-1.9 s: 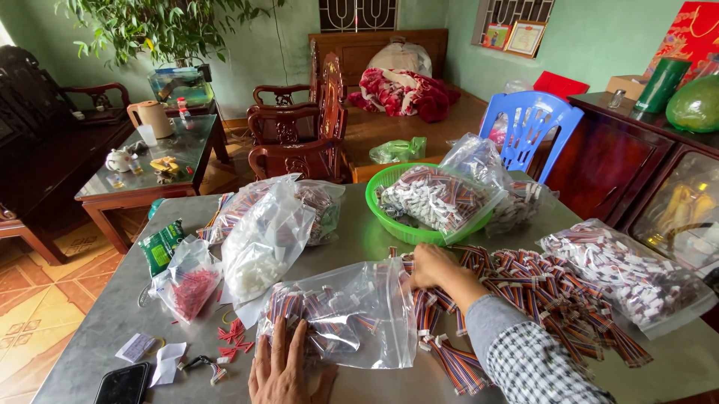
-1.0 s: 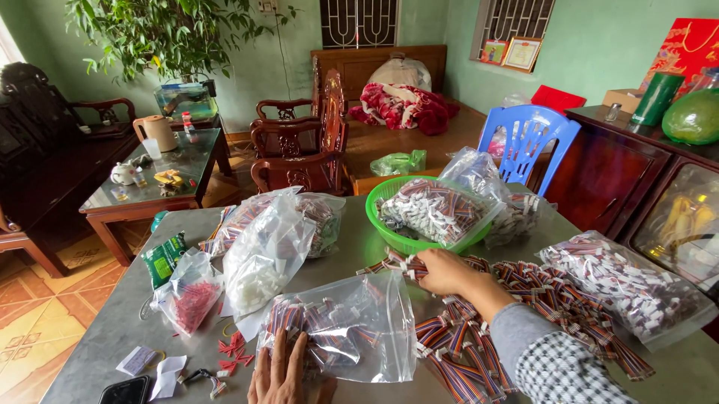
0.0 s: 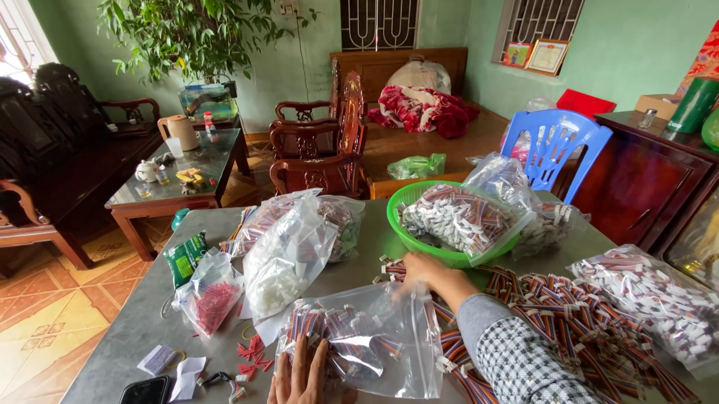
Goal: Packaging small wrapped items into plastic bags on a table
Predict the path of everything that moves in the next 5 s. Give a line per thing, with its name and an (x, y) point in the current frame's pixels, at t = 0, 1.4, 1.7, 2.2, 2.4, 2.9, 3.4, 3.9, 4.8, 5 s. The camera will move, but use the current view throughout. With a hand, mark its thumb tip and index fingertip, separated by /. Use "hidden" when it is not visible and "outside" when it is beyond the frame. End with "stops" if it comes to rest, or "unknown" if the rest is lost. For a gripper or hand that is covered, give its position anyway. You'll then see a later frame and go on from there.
clear zip bag of ribbon cables: (359, 340) (362, 337) (361, 337) (361, 337) (360, 337) (374, 351) stops
bundle of striped ribbon cables: (400, 273) (445, 315) (445, 313) (455, 300) (454, 297) (486, 329) (535, 317) (543, 327) (546, 349) (528, 368)
left hand: (352, 389)/(322, 343) (354, 393)/(324, 342) (357, 393)/(324, 342) (356, 394)/(324, 342) (360, 394)/(317, 339) (487, 359)/(488, 364) (458, 339)/(475, 351) (501, 359)/(496, 342) (484, 334)/(524, 319) (499, 310)/(515, 315)
right hand: (392, 305)/(407, 268) (456, 344)/(457, 314) (458, 335)/(461, 314) (481, 318)/(469, 296) (481, 307)/(478, 299) (513, 339)/(503, 320) (528, 334)/(543, 336) (514, 319)/(510, 322) (519, 373)/(511, 356) outside/(496, 376)

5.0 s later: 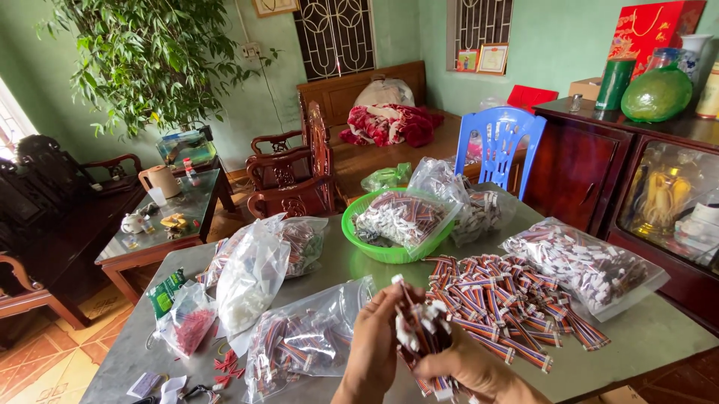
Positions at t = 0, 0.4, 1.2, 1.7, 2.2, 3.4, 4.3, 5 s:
clear zip bag of ribbon cables: (306, 339) (306, 339) (301, 341) (324, 341) (307, 330) (276, 340) (252, 311) (299, 332)
bundle of striped ribbon cables: (422, 328) (447, 323) (377, 320) (349, 331) (310, 331) hidden hidden hidden
left hand: (396, 285)/(409, 288) (383, 297)/(390, 290) (345, 336)/(340, 298) (338, 352)/(321, 325) (311, 376)/(280, 346) (302, 358)/(298, 378) (210, 347)/(222, 344) (307, 401)/(242, 313)
right hand: (417, 372)/(406, 340) (419, 332)/(422, 328) (386, 346)/(394, 339) (336, 328)/(351, 326) (308, 317)/(321, 320) (315, 338)/(333, 340) (294, 249)/(299, 268) (297, 261)/(303, 278)

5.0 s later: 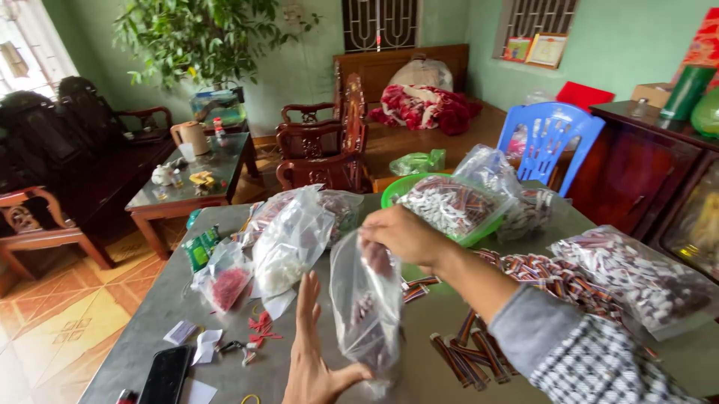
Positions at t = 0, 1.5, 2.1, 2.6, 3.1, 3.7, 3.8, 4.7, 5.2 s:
clear zip bag of ribbon cables: (366, 305) (342, 291) (354, 309) (354, 314) (353, 316) stops
bundle of striped ribbon cables: hidden hidden hidden hidden (476, 352) (467, 342) (466, 341) (457, 329) (466, 302)
left hand: (372, 376)/(303, 278) (311, 337)/(317, 284) (323, 357)/(340, 295) (327, 362)/(336, 298) (330, 363)/(335, 303) (326, 368)/(335, 303) (327, 367)/(335, 302) (332, 354)/(334, 302) (331, 357)/(334, 303)
right hand: (360, 233)/(366, 251) (412, 310)/(416, 296) (519, 358)/(544, 329) (516, 316)/(519, 297) (469, 366)/(502, 343) (468, 366)/(492, 339) (468, 360)/(491, 341) (452, 349)/(468, 327) (472, 323)/(478, 320)

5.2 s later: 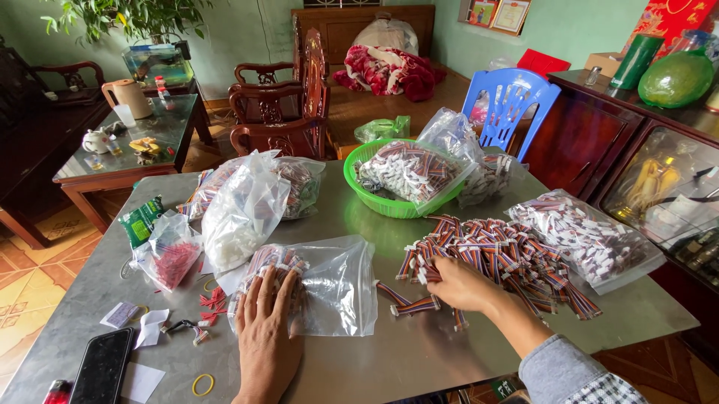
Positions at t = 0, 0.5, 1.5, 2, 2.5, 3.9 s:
bundle of striped ribbon cables: (426, 267) (398, 289) (442, 280) (478, 273) (446, 284) (334, 287)
left hand: (289, 330)/(291, 275) (289, 330)/(292, 275) (442, 338)/(430, 332) (410, 326)/(415, 339) (399, 308)/(388, 275) (347, 288)/(356, 270)
right hand: (432, 287)/(437, 283) (395, 317)/(409, 295) (430, 276)/(418, 277) (454, 267)/(450, 263) (434, 287)/(435, 296) (341, 295)/(351, 295)

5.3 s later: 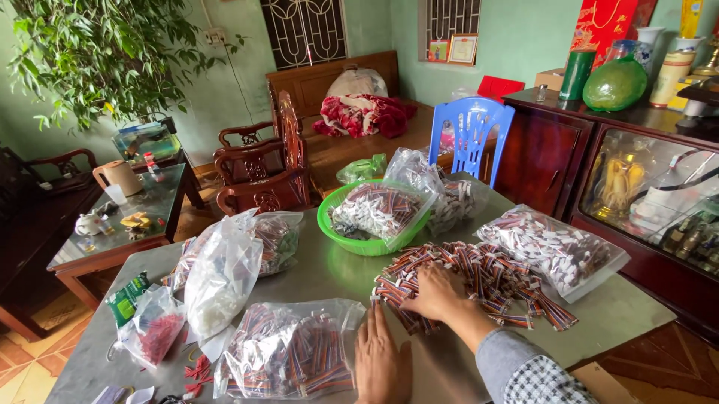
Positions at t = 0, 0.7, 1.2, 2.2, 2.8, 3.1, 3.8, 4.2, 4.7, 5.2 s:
bundle of striped ribbon cables: (409, 287) (401, 289) (391, 293) (394, 248) (411, 264) (420, 258) (427, 272) (433, 291) (416, 289) (429, 275)
left hand: (407, 344)/(378, 304) (422, 348)/(401, 320) (413, 346)/(401, 331) (401, 345)/(394, 328) (400, 339)/(393, 322) (401, 339)/(392, 322) (406, 322)/(405, 290) (433, 283)/(435, 259) (389, 281)/(397, 285) (377, 271)/(386, 264)
right hand: (400, 306)/(423, 262) (378, 305)/(415, 282) (385, 324)/(405, 288) (405, 272)/(408, 262) (398, 282)/(407, 279) (407, 268)/(416, 273) (407, 288)/(411, 287) (405, 301)/(400, 288) (404, 304)/(400, 286) (411, 282)/(408, 264)

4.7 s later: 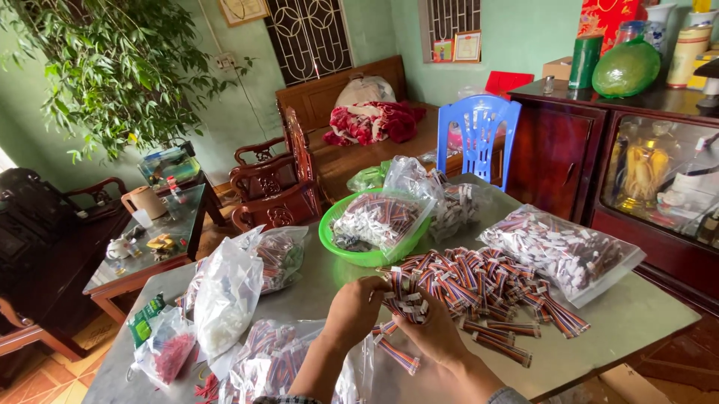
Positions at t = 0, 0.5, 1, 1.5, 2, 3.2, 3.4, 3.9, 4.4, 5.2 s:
bundle of striped ribbon cables: (407, 301) (419, 286) (419, 281) (431, 278) (434, 279) (411, 293) (412, 292) (431, 284) (427, 292) (419, 301)
left hand: (379, 294)/(388, 297) (367, 285)/(376, 277) (398, 312)/(409, 287) (406, 313)/(412, 323) (417, 311)/(431, 318) (373, 279)/(404, 276) (378, 275)/(416, 267) (366, 344)/(373, 319) (392, 350)/(398, 358) (393, 332)/(390, 313)
right hand: (395, 316)/(391, 298) (400, 294)/(397, 276) (404, 286)/(411, 291) (427, 264)/(424, 260) (429, 268)/(427, 260) (396, 302)/(395, 289) (397, 297)/(394, 288) (415, 279)/(426, 277) (411, 289)/(415, 285) (401, 299)/(401, 303)

